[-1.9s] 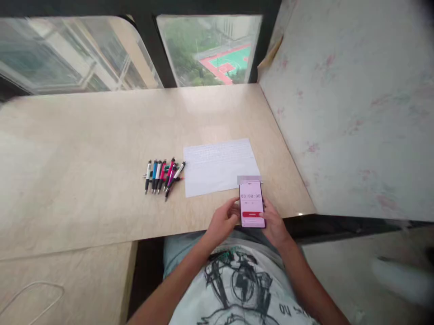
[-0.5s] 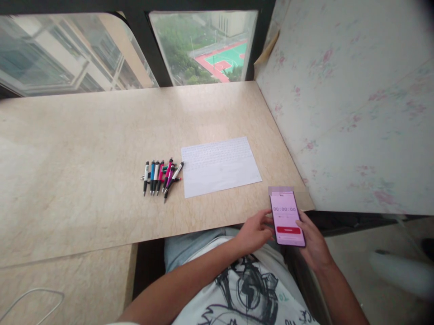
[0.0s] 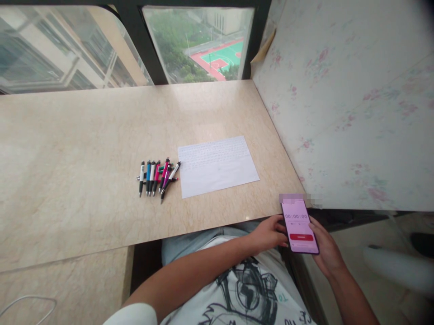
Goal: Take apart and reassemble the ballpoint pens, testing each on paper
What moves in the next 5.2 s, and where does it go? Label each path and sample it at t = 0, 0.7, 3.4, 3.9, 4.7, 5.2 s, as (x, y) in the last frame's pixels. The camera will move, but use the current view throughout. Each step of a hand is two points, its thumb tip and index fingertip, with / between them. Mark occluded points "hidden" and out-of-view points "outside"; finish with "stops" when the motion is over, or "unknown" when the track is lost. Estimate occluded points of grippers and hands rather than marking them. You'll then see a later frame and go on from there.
smartphone: (299, 225) (299, 225) (337, 264) (331, 270) stops
left hand: (288, 244)/(293, 222) (289, 243)/(291, 221) (346, 308)/(331, 270) (270, 236)/(276, 236) (167, 186)/(163, 182) (169, 186)/(165, 182)
right hand: (307, 223)/(302, 214) (307, 224)/(301, 215) (351, 268)/(346, 273) (275, 211)/(277, 221) (223, 196)/(220, 198) (223, 195)/(221, 197)

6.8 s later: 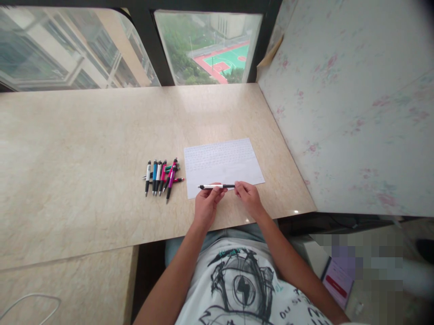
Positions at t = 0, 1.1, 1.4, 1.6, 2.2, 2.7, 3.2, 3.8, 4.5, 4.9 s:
small silver pen tip cone: hidden hidden hidden (240, 189) (241, 183) (241, 178) (239, 164) stops
right hand: (236, 183)/(237, 196) (235, 188)/(237, 201) (233, 191)/(237, 201) (233, 191)/(231, 190) (234, 187)/(232, 190) (241, 180)/(239, 180) (240, 166)/(237, 167) (239, 166)/(235, 164) (228, 190)/(226, 190) (234, 192)/(232, 189)

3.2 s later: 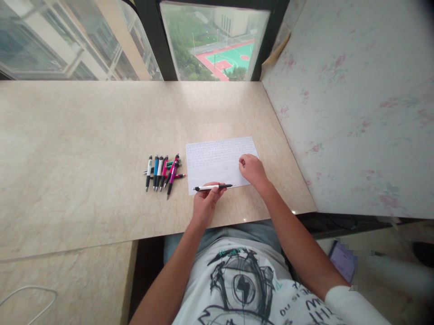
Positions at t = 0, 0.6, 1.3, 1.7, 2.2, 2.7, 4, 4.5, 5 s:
small silver pen tip cone: (241, 162) (238, 161) (238, 163) (238, 163) (238, 163) hidden (218, 163) stops
black rubber pen grip: (224, 186) (223, 186) (225, 186) (238, 185) (235, 175) (229, 168) (225, 167) (234, 168) (219, 163)
right hand: (242, 164)/(239, 165) (241, 164)/(237, 162) (230, 187)/(228, 187) (236, 189)/(234, 187) (240, 179)/(237, 175) (232, 171)/(229, 168) (220, 166)/(219, 161) (232, 167)/(230, 160) (222, 161)/(218, 156)

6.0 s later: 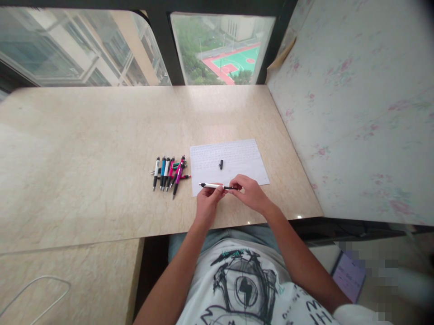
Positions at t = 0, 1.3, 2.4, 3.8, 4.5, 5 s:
black pen front tube: (230, 188) (228, 186) (227, 186) (225, 166) stops
right hand: (229, 190)/(231, 191) (232, 186)/(232, 191) (231, 186)/(229, 185) (229, 165)/(226, 165) (240, 188)/(239, 190) (238, 169)/(237, 171)

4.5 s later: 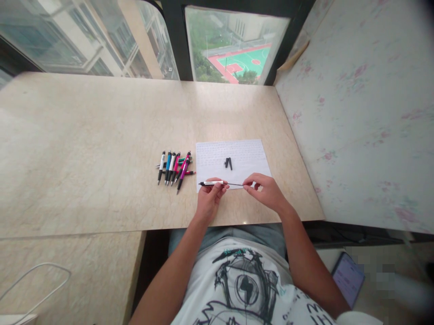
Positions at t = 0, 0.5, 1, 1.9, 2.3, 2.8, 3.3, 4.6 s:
white pen barrel with black clicker: (212, 183) (211, 184) (212, 183) (213, 183) (223, 182) (224, 181) (218, 185) (221, 185)
thin ink refill: (234, 184) (234, 183) (233, 183) (235, 167) stops
left hand: (221, 183)/(220, 182) (220, 183)/(219, 181) (222, 183)/(220, 181) (222, 183)/(219, 181) (233, 186)/(229, 183) (233, 183)/(229, 183) (228, 186)/(224, 186) (230, 189)/(227, 191)
right hand: (246, 186)/(244, 188) (244, 168)/(242, 169) (237, 179)/(234, 183) (239, 169)/(237, 168) (234, 180)/(231, 183) (237, 181)/(234, 183) (245, 174)/(244, 170) (232, 194)/(227, 192)

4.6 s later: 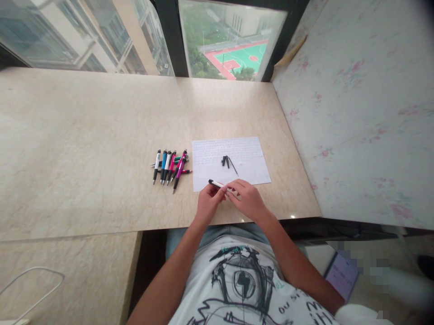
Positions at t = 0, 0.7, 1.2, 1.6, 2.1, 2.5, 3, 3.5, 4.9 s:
white pen barrel with black clicker: (218, 184) (244, 163) (238, 162) (237, 162) (237, 162) (237, 162) (239, 161) (224, 183) (216, 184)
left hand: (227, 188)/(224, 190) (227, 194)/(233, 190) (226, 194)/(231, 186) (226, 194)/(229, 191) (228, 196)/(227, 201) (228, 196)/(231, 197) (229, 196)/(232, 197) (230, 189)/(229, 190) (221, 188)/(222, 187)
right hand: (228, 193)/(224, 191) (248, 171)/(248, 170) (243, 170)/(243, 171) (250, 173)/(249, 181) (243, 188)/(245, 197) (242, 172)/(244, 171) (243, 168)/(243, 170) (234, 191)/(233, 193) (237, 166)/(233, 165)

